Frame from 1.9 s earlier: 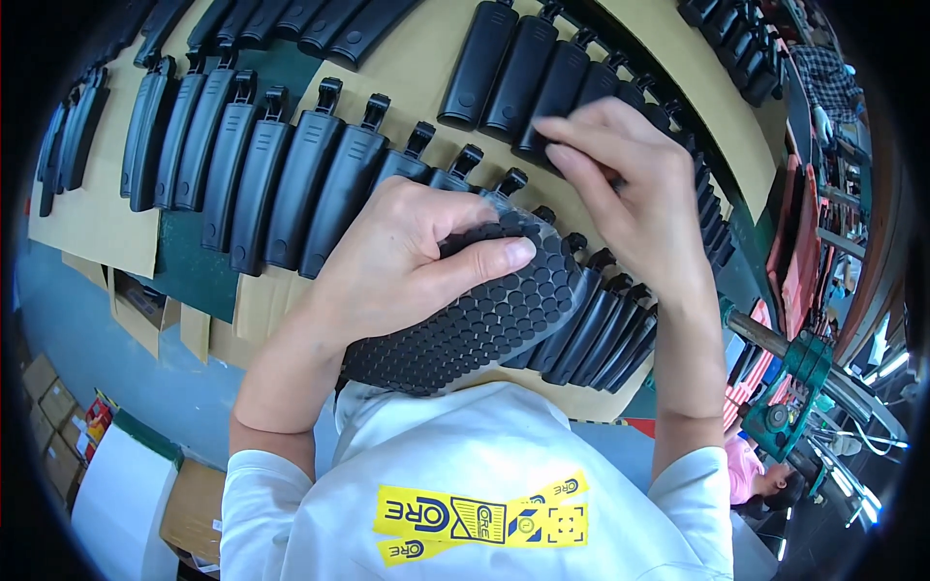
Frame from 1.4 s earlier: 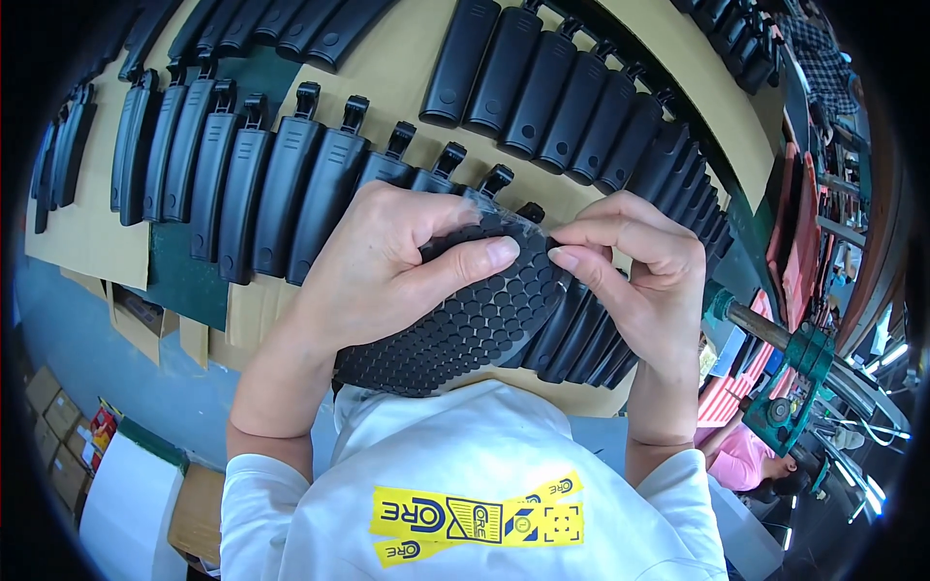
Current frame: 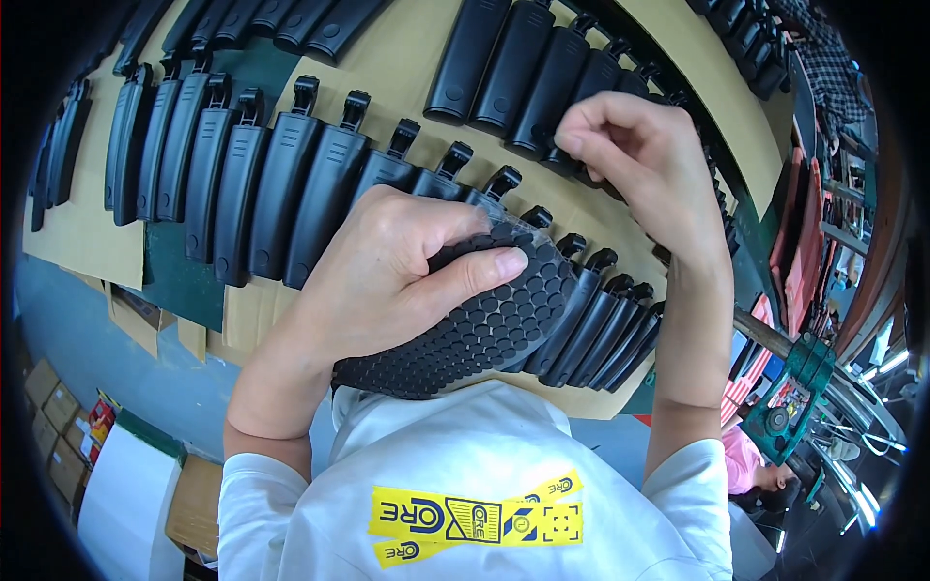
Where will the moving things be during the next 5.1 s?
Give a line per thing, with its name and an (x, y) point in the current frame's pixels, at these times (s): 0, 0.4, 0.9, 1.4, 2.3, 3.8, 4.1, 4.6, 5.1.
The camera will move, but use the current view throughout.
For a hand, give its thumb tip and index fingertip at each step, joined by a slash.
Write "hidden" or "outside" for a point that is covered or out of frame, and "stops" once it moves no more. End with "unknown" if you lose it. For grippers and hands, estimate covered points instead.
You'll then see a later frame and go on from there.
small round black adhesive pad: (555, 150) (539, 132) stops
left hand: (504, 263)/(453, 282) (510, 266)/(459, 284) (507, 263)/(459, 283) (510, 264)/(460, 281) (507, 265)/(456, 280) (495, 262)/(468, 270) (502, 289)/(488, 276) (486, 288)/(475, 271) (487, 277)/(466, 268)
right hand: (568, 147)/(571, 155) (553, 127)/(555, 138) (548, 125)/(550, 135) (548, 126)/(549, 135) (567, 172)/(544, 141) (533, 288)/(543, 258) (526, 304)/(534, 273) (540, 287)/(552, 262) (552, 276)/(552, 268)

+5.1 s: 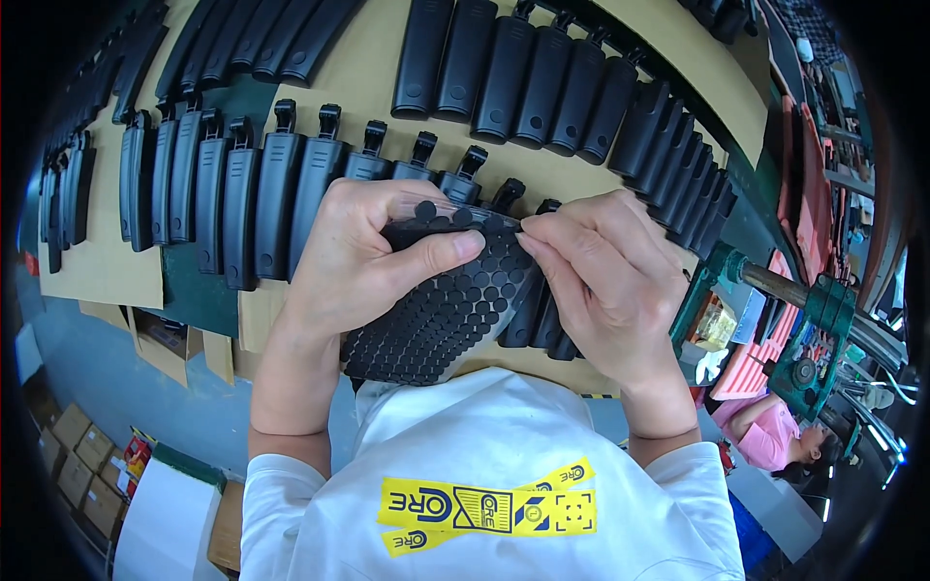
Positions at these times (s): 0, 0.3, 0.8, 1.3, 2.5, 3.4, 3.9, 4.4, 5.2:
small round black adhesive pad: (517, 229) (540, 228) (539, 122) stops
small round black adhesive pad: hidden hidden hidden hidden hidden hidden hidden (490, 212) (582, 130)
right hand: (533, 241)/(529, 232) (556, 237)/(557, 229) (553, 121)/(552, 128) (549, 121)/(552, 129) (556, 142)/(548, 126) (553, 143)/(536, 121) (559, 141)/(530, 123) (514, 223)/(505, 201) (593, 130)/(592, 136)

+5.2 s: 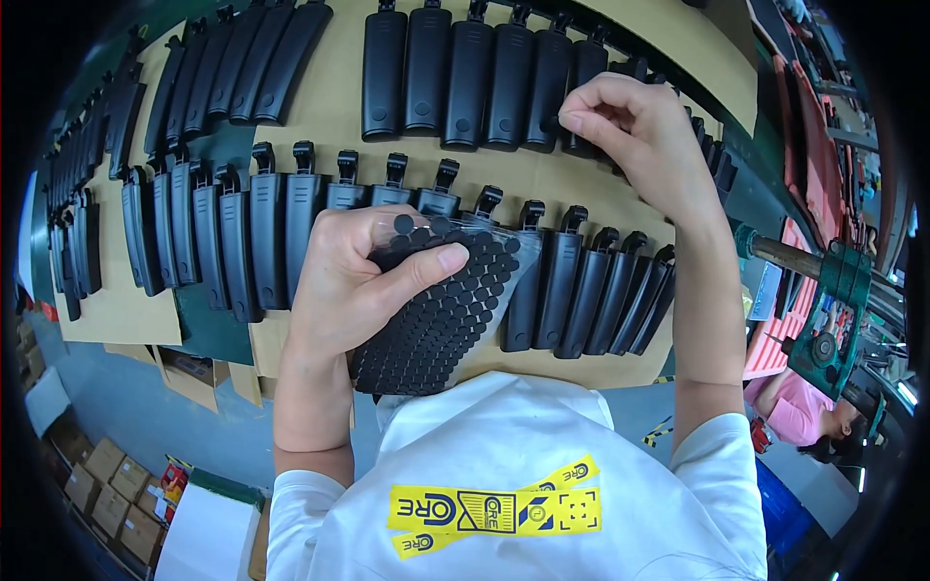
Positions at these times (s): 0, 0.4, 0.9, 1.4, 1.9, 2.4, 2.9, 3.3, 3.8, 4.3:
clear sheet of round black adhesive pads: (434, 306) (435, 305) (436, 305) (435, 304) (436, 305) (433, 307) (428, 304) (420, 297) (413, 312) (502, 349)
left hand: (460, 260)/(438, 267) (460, 263)/(429, 271) (460, 262)/(429, 271) (460, 262)/(429, 271) (460, 262)/(435, 267) (458, 261)/(434, 266) (429, 261)/(399, 274) (409, 240)/(389, 254) (387, 254)/(364, 263) (477, 276)/(455, 275)
right hand: (570, 122)/(569, 128) (558, 120)/(563, 129) (558, 120)/(561, 130) (556, 121)/(557, 126) (554, 121)/(553, 125) (557, 130)/(557, 123) (522, 143)/(522, 139) (515, 161)/(513, 153) (499, 146)/(508, 123) (550, 320)/(554, 275)

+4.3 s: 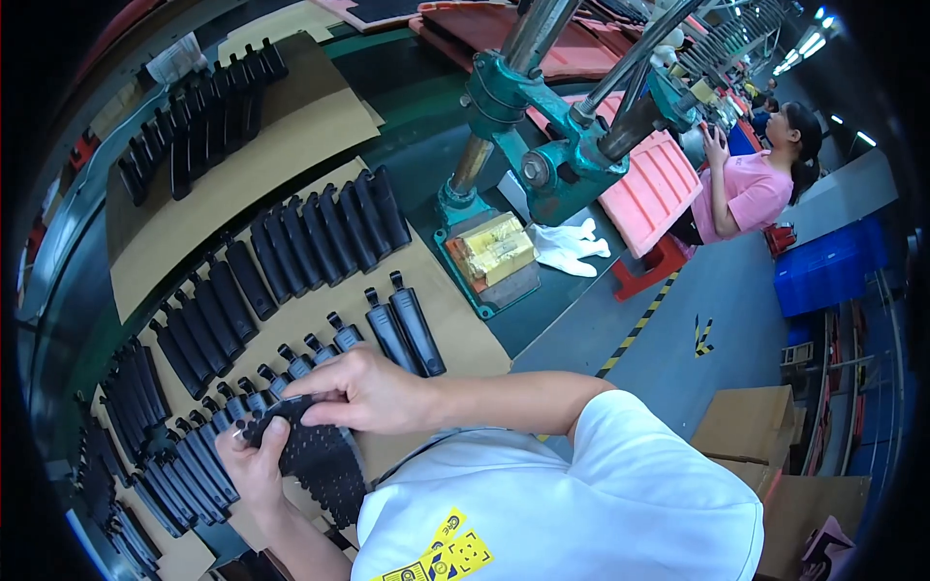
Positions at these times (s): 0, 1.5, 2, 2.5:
clear sheet of round black adhesive pads: (320, 453) (305, 420) stops
small round black adhesive pad: hidden (309, 359) (282, 305) (275, 294)
left hand: (278, 425)/(271, 432) (294, 383)/(289, 394) stops
right hand: (314, 419)/(286, 397) (320, 353)/(311, 351) (288, 305)/(290, 301) (277, 281)/(279, 280)

